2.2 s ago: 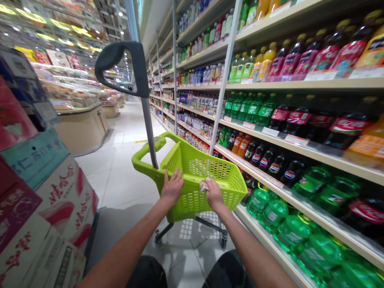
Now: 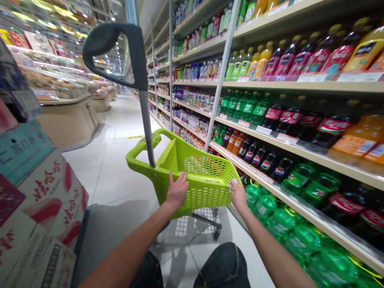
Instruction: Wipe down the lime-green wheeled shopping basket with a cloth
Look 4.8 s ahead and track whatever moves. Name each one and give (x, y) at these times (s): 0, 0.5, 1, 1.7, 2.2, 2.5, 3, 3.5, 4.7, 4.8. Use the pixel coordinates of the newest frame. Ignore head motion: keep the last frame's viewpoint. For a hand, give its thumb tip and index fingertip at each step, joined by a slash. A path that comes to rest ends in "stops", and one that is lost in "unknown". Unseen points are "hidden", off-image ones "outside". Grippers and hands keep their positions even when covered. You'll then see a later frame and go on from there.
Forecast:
small white cloth: hidden (221, 184) (166, 169) (147, 127) (161, 191) (168, 168) (185, 177) (202, 185) (228, 185) (228, 187)
left hand: (185, 186)/(187, 190) (145, 172)/(150, 161) (150, 174)/(156, 163) (145, 179)/(154, 163) (145, 180)/(154, 163) (146, 180)/(154, 164) (161, 188)/(168, 173) (180, 189)/(187, 178) (197, 193)/(201, 181) (197, 193)/(201, 181)

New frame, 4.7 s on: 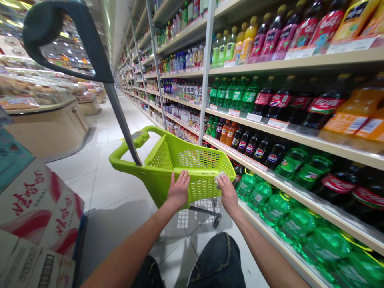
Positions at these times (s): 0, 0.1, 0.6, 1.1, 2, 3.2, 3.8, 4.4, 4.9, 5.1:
small white cloth: (219, 178) (220, 180) (231, 186) (211, 193) (191, 190) (149, 193) (181, 173) (182, 171) (198, 176) (218, 177)
left hand: (186, 190)/(190, 177) (186, 190)/(191, 178) (187, 191)/(190, 179) (186, 193)/(190, 181) (169, 192)/(175, 178) (135, 202)/(137, 184) (143, 188)/(149, 171) (164, 187)/(168, 173) (172, 187)/(176, 174) (173, 187)/(177, 174)
right hand: (224, 192)/(216, 182) (224, 192)/(217, 183) (234, 194)/(228, 183) (215, 198)/(207, 189) (194, 199)/(185, 192) (150, 199)/(142, 195) (182, 181)/(175, 172) (185, 181)/(179, 174) (204, 182)/(198, 174) (219, 181)/(214, 174)

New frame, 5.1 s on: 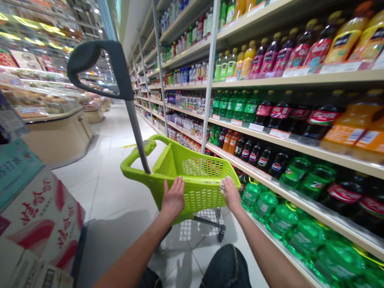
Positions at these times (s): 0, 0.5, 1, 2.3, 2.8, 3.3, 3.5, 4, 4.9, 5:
lime-green wheeled shopping basket: (186, 179) (186, 179) (188, 179) (196, 187) (187, 188) (187, 188) (191, 183) (189, 178) (192, 181) (193, 182)
small white cloth: (224, 186) (225, 185) (212, 182) (203, 184) (186, 183) (204, 181) (211, 180) (199, 177) (166, 168) (162, 139)
left hand: (181, 196)/(184, 182) (182, 197)/(185, 183) (184, 199)/(187, 184) (175, 197)/(175, 181) (166, 199)/(165, 181) (166, 199)/(166, 181) (165, 197)/(166, 179) (165, 195)/(168, 176) (148, 185)/(151, 171) (148, 184)/(151, 171)
right hand: (225, 190)/(219, 182) (226, 190)/(220, 182) (216, 182)/(213, 176) (212, 193)/(206, 182) (192, 194)/(185, 180) unknown

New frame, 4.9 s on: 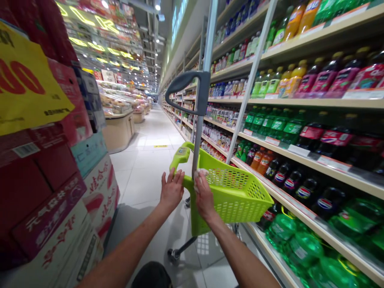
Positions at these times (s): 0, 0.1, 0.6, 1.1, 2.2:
small white cloth: (201, 174) (206, 147) (191, 158) (201, 196) (211, 193)
left hand: (182, 185)/(186, 173) (182, 184)/(186, 173) (185, 188)/(188, 174) (188, 193)/(192, 176) (193, 196)/(197, 178)
right hand: (198, 184)/(194, 171) (201, 163)/(196, 149) (196, 173)/(185, 168) (202, 210)/(195, 203) (211, 210)/(205, 198)

